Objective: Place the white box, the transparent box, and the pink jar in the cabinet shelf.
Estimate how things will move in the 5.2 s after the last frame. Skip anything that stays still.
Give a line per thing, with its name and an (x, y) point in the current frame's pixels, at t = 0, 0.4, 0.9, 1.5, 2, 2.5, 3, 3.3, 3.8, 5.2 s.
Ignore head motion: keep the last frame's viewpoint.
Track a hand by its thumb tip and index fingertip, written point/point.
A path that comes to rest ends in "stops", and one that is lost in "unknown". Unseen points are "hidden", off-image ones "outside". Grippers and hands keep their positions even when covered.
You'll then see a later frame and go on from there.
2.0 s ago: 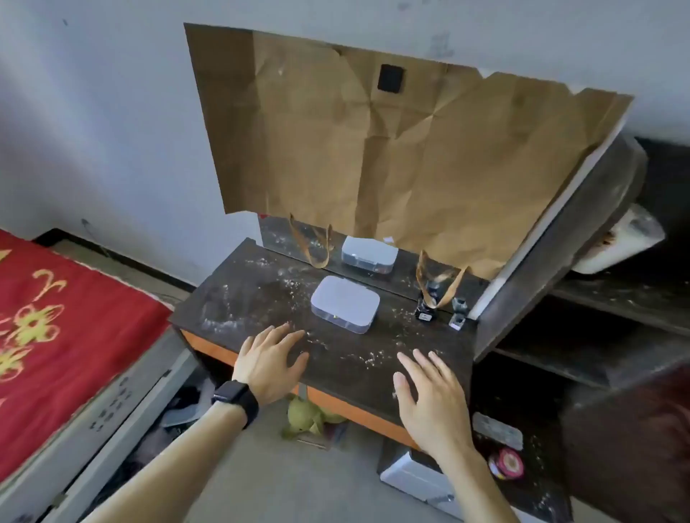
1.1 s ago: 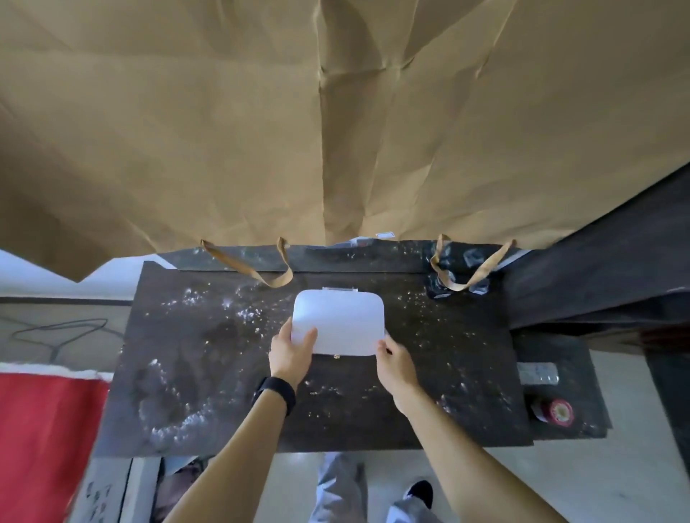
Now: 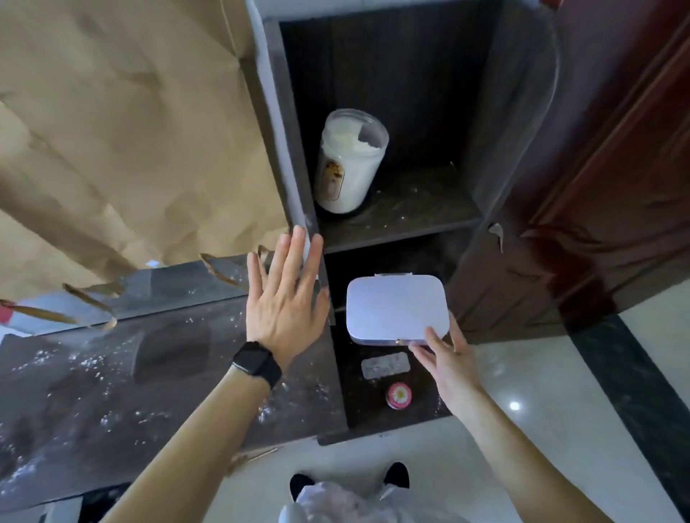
white box: (397, 308) (379, 282) (372, 268) stops
small transparent box: (385, 366) (385, 366) (385, 366) (385, 366) (395, 361) (386, 351) (370, 323) (353, 280) (347, 275) (347, 275)
pink jar with daisy lid: (399, 396) (399, 396) (399, 396) (399, 396) (398, 395) (414, 378) (429, 312) (408, 270) (382, 263) (376, 263)
left hand: (320, 287)/(309, 235) (330, 267)/(317, 217) (330, 264)/(313, 218) (357, 348)/(358, 317) (382, 375)/(380, 346) (381, 360)/(374, 364) (375, 344)/(371, 340) (364, 292)/(359, 297) (376, 308)/(355, 291) (372, 317)/(353, 279)
right hand: (424, 331)/(434, 309) (404, 290)/(414, 284) (362, 315)/(375, 281) (410, 363)/(410, 350) (392, 413)/(395, 378) (410, 386)/(416, 358) (424, 327)/(430, 292) (403, 281)/(413, 248) (399, 291)/(409, 260) (366, 278)/(383, 255)

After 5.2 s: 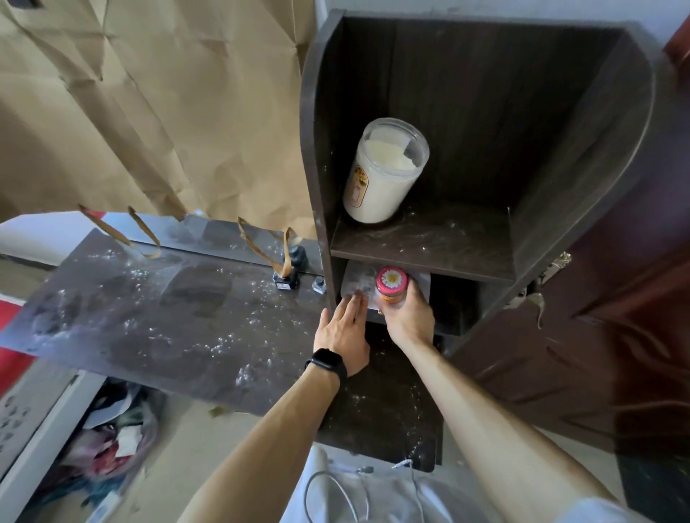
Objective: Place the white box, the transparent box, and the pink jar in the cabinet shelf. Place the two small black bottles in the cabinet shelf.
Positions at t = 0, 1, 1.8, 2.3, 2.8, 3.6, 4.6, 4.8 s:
black bottle with white label: (285, 280) (285, 280) (283, 280) (258, 297) (287, 363) (448, 318) (453, 296) (452, 294)
small black-capped glass bottle: (319, 285) (319, 285) (306, 276) (290, 298) (347, 364) (502, 428) (496, 418) (471, 375)
left hand: (365, 335)/(362, 291) (343, 349)/(341, 306) (293, 279)/(274, 271) (268, 301)/(256, 292) (303, 371)/(286, 359) (464, 329)/(433, 312) (464, 336)/(461, 290) (442, 338)/(451, 317)
right hand: (375, 295)/(404, 279) (386, 323)/(401, 296) (305, 294)/(320, 271) (294, 308)/(302, 301) (353, 374)/(355, 363) (499, 437)/(500, 424) (493, 420)/(492, 410) (470, 382)/(467, 373)

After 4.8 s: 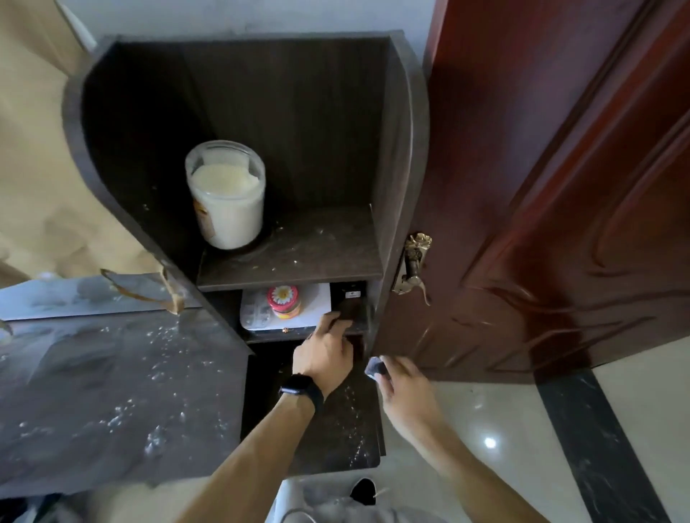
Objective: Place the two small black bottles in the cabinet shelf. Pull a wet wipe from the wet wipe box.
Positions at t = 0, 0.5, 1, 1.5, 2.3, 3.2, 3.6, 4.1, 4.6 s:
small black-capped glass bottle: (375, 368) (343, 319) (343, 319) (348, 301) (346, 299) (343, 356) hidden hidden hidden
left hand: (344, 340)/(350, 317) (249, 335)/(238, 284) (251, 342)/(231, 279) (253, 344)/(231, 278) (251, 348)/(231, 279) outside outside unknown
right hand: (379, 374)/(375, 366) (355, 325)/(350, 300) (322, 352)/(339, 317) (328, 341)/(348, 302) (342, 339)/(349, 300) outside unknown

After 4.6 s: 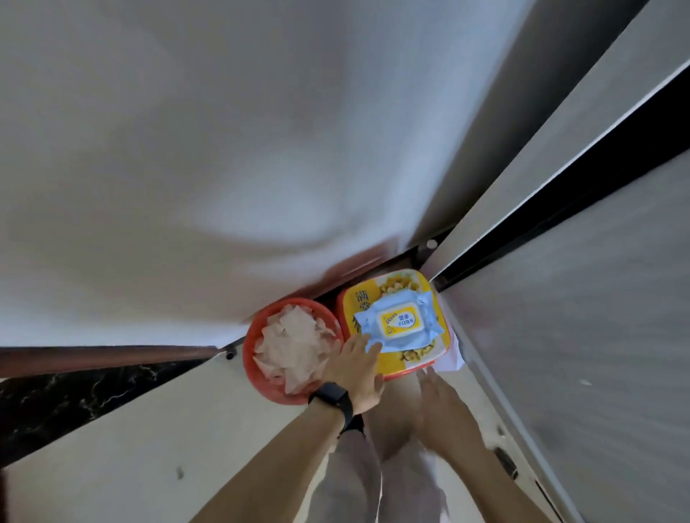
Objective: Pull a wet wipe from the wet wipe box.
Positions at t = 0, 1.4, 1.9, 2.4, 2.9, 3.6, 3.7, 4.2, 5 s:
white wet wipe: hidden hidden hidden hidden (400, 325) (460, 325) (475, 331) (466, 327) (459, 342)
left hand: (381, 374)/(378, 341) (377, 324)/(389, 305) (380, 320)/(386, 311) (392, 330)/(385, 313) (392, 328)/(385, 313) (386, 337)/(387, 315) (391, 342)/(398, 322) (410, 311)/(406, 289) (406, 352)/(403, 333)
right hand: (417, 402)/(422, 363) (406, 319)/(407, 324) (400, 322)/(400, 326) (402, 329)/(403, 323) (396, 326)/(400, 322) (491, 336)/(491, 342) (498, 335)/(496, 340) (491, 332)/(488, 334) (478, 338)/(481, 342)

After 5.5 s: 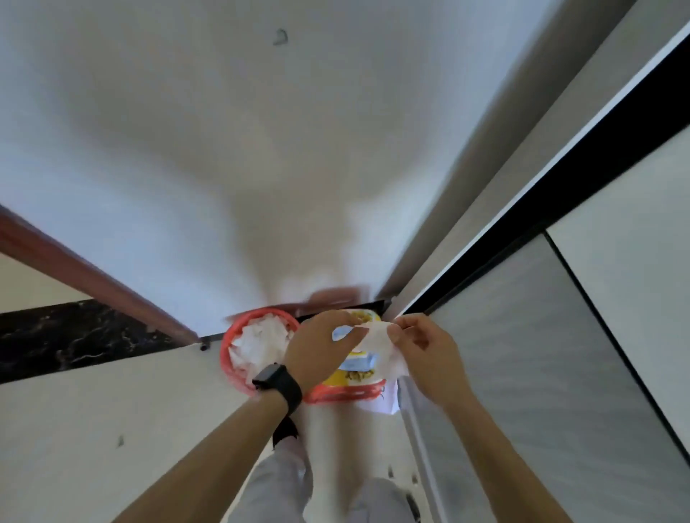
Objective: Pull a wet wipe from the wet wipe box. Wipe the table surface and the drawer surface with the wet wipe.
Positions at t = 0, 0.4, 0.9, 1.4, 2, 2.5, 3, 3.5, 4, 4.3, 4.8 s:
white wet wipe: (377, 345) (214, 520) hidden hidden hidden hidden hidden hidden hidden hidden hidden
left hand: (364, 331)/(362, 330) (157, 481)/(167, 514) unknown
right hand: (391, 331)/(391, 333) outside/(246, 471) unknown

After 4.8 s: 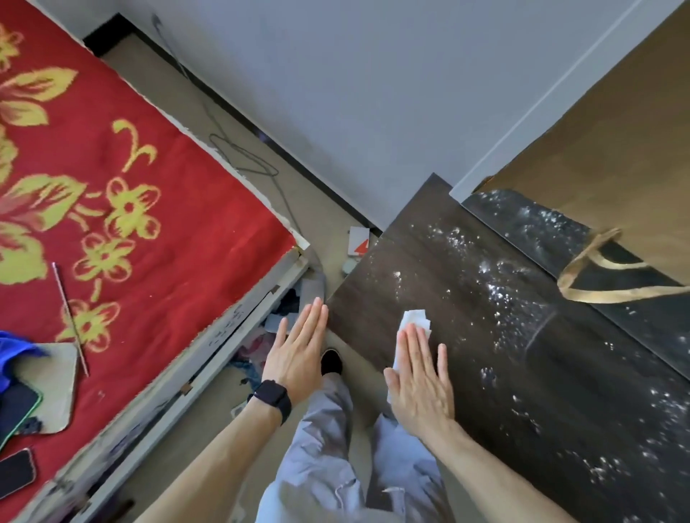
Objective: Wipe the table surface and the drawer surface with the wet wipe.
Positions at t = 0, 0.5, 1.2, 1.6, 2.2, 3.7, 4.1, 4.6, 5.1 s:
white wet wipe: (413, 329) (437, 290) (438, 267) (499, 251) (523, 261) (416, 251) (471, 256) (465, 312) (425, 295)
left hand: (311, 368)/(319, 311) (309, 354)/(320, 305) (363, 312)/(357, 271) (364, 313)/(359, 270) (361, 314)/(360, 270) (369, 317)/(358, 271) (368, 317)/(359, 274) (366, 319)/(357, 273) (317, 345)/(334, 301)
right hand: (395, 367)/(408, 334) (406, 319)/(434, 296) (400, 295)/(429, 271) (462, 263)/(489, 250) (492, 268)/(517, 257) (391, 285)/(411, 257) (432, 275)/(464, 261) (420, 326)/(455, 315) (382, 318)/(415, 301)

